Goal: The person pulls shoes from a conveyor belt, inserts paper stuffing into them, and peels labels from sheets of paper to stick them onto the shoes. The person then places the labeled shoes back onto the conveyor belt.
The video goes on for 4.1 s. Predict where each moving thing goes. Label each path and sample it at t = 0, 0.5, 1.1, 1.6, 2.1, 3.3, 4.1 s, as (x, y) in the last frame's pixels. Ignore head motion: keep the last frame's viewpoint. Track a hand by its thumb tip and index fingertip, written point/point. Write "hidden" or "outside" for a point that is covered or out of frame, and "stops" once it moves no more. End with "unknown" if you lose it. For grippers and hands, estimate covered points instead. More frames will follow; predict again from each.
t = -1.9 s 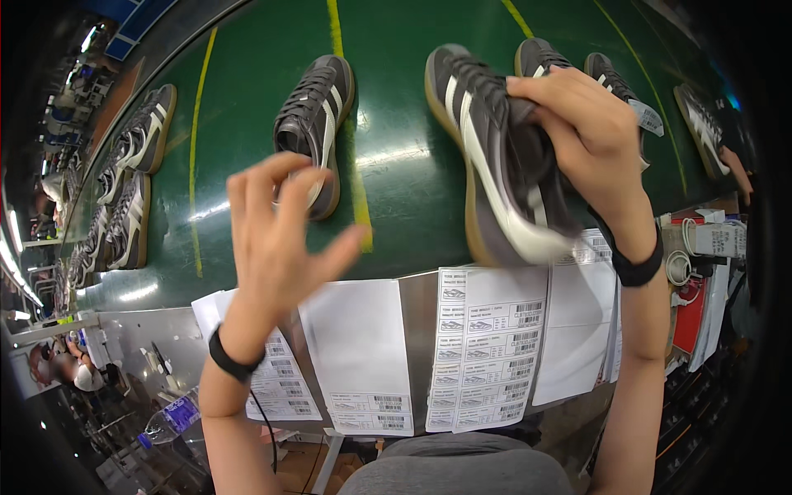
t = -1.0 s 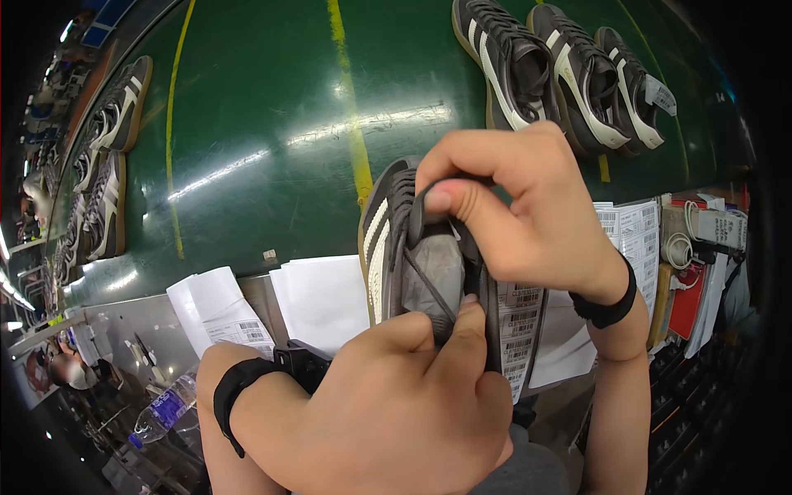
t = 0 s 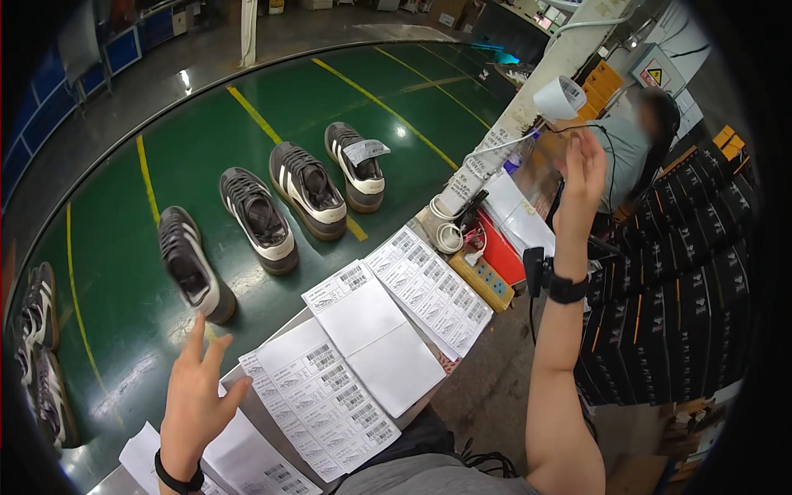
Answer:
gray sneaker with white stripes: (257, 220) (257, 220) (257, 220) (257, 220) (257, 220) (304, 355) (284, 227)
gray sneaker with white stripes: (194, 262) (194, 260) (161, 286) (161, 286) (161, 286) (161, 286) (165, 267)
white barcode label: (559, 97) (553, 95) (527, 266) (303, 456) outside (168, 259) (241, 122)
left hand: (240, 385)/(225, 341) (237, 305)/(212, 297) (228, 353)/(203, 318) (305, 478)/(243, 454) outside (302, 395)/(275, 383) (211, 315)/(180, 292)
right hand: (572, 140)/(584, 129) (571, 109)/(571, 105) (525, 265)/(480, 257) (365, 430)/(367, 418) (368, 469)/(368, 471) (257, 309)/(205, 248) (234, 193)/(249, 117)

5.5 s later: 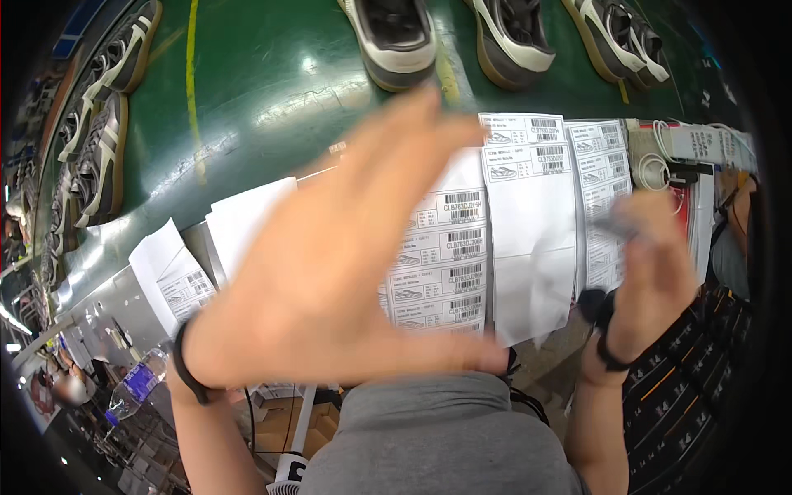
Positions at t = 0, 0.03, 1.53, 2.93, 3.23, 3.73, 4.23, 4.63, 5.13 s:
gray sneaker with white stripes: (130, 47) (130, 47) (130, 47) (142, 39) outside (265, 21) (254, 20) (241, 43) (250, 63)
gray sneaker with white stripes: (93, 63) (93, 63) (93, 63) (93, 63) (93, 63) (93, 63) (125, 52) (163, 45) (159, 60)
white barcode label: (619, 225) (582, 263) (581, 1) outside stops
left hand: (468, 341)/(474, 158) (460, 376)/(464, 185) (239, 276)/(230, 220) (144, 86)/(128, 75) (143, 46)/(137, 26) (185, 27)/(218, 23) (115, 79)/(109, 76) (163, 85)/(155, 62) (299, 165)/(268, 134)
right hand: (653, 220)/(652, 189) (599, 264)/(607, 233) (565, 19)/(576, 23) (569, 205)/(579, 160) (561, 229)/(575, 178) (528, 277)/(539, 226) (312, 103)/(299, 67) (287, 129)/(293, 112) (259, 61)/(246, 41)

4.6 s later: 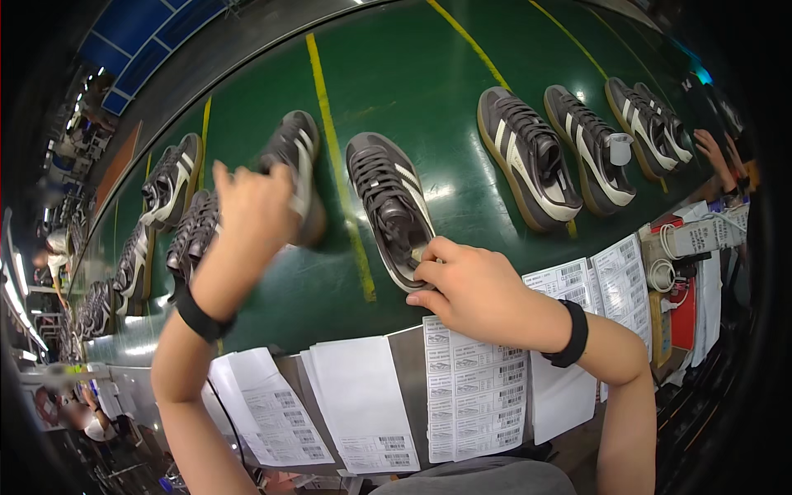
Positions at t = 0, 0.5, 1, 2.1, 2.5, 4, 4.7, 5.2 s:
gray sneaker with white stripes: (390, 208) (401, 229) (418, 373) (502, 131) stops
gray sneaker with white stripes: (291, 173) (299, 196) (299, 196) (367, 334) (394, 354) (431, 160) stops
white barcode label: (379, 462) (379, 462) hidden hidden hidden outside (377, 472) (375, 477)
white label backing sheet: (363, 405) (363, 405) (363, 405) (363, 405) (363, 405) (298, 435) (332, 422) (272, 419)
left hand: (285, 210)/(276, 185) (439, 315)/(411, 288) (436, 465)/(391, 441) (381, 440)/(348, 419) (378, 456)/(346, 445) (300, 473)/(292, 437) (328, 471)/(301, 437) (338, 485)/(350, 476)
right hand: (427, 287)/(430, 272) (404, 227)/(398, 210) (405, 304)/(397, 297) (362, 322)/(351, 292) (356, 278)/(359, 278) (332, 466)/(326, 429) (388, 464)/(407, 445) outside

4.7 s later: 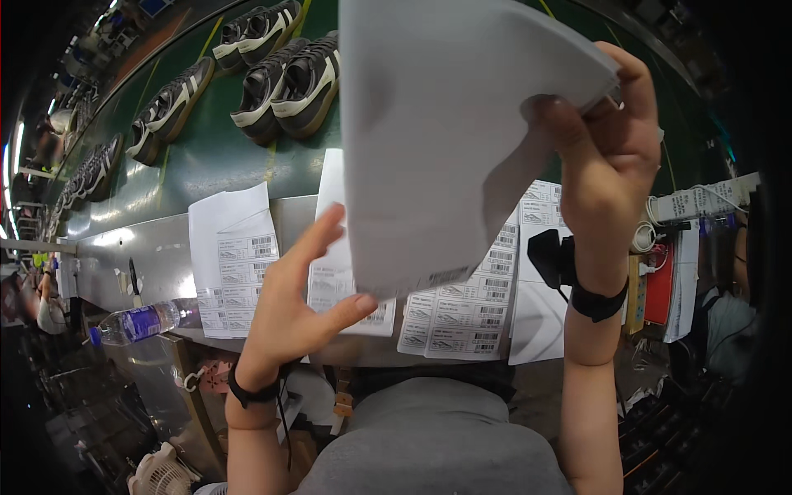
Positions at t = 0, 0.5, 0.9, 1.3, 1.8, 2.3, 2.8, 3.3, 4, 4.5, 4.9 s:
gray sneaker with white stripes: (483, 99) (483, 99) (483, 99) (483, 99) (483, 99) (483, 99) (495, 94) (489, 98) (493, 241) (527, 89) (527, 89)
white barcode label: (427, 281) (427, 283) (453, 258) (467, 251) (620, 219) (577, 76) (589, 74) stops
white label backing sheet: (445, 142) (343, 180) (347, 148) (344, 150) (380, 123) (371, 221) (371, 221) (371, 221) (371, 221) (296, 239) (337, 248)
left hand: (358, 288)/(341, 237) (384, 284)/(388, 292) (409, 279)/(416, 288) (368, 278)/(378, 246) (331, 188)/(342, 180) (309, 258)/(293, 220) (523, 142)/(516, 122) (528, 156)/(523, 132) (495, 262)/(484, 205) (317, 281)/(301, 239) (343, 348)/(329, 286)
right hand: (536, 104)/(564, 46) (397, 347)/(415, 320) (419, 332)/(433, 307) (423, 320)/(436, 307) (662, 214)/(648, 216) (565, 75)/(572, 78) (532, 98)/(536, 76) (521, 88)/(520, 71) (522, 111)/(518, 111) (442, 245)/(449, 217) (319, 387)/(337, 270)

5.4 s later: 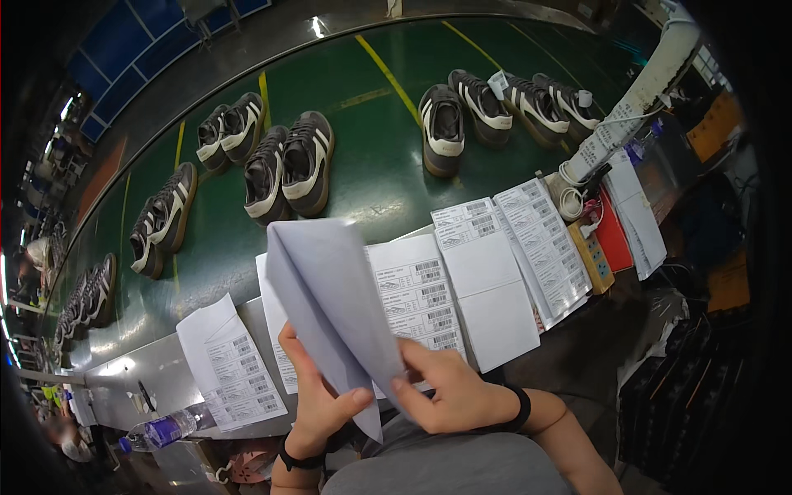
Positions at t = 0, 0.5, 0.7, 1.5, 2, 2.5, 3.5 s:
gray sneaker with white stripes: (307, 162) (307, 162) (307, 162) (307, 162) (307, 162) (307, 162) (354, 254)
white barcode label: (499, 84) (499, 84) (499, 84) (499, 84) (499, 84) (504, 87) (423, 79)
white label backing sheet: (340, 316) (542, 306) (566, 303) hidden hidden hidden hidden
sheet of barcode labels: (309, 316) (438, 294) (368, 304) (276, 340) (276, 369) stops
left hand: (363, 396)/(308, 320) (379, 302)/(383, 303) (302, 313)/(303, 315) (293, 357)/(268, 324) (296, 280)/(273, 226) (307, 270)/(297, 215) (366, 307)/(358, 278)
right hand: (378, 404)/(368, 333) (550, 330)/(536, 330) (637, 328)/(634, 323) (551, 308)/(554, 300) (566, 181)/(568, 156) (502, 108)/(512, 90) (342, 224)/(340, 211)

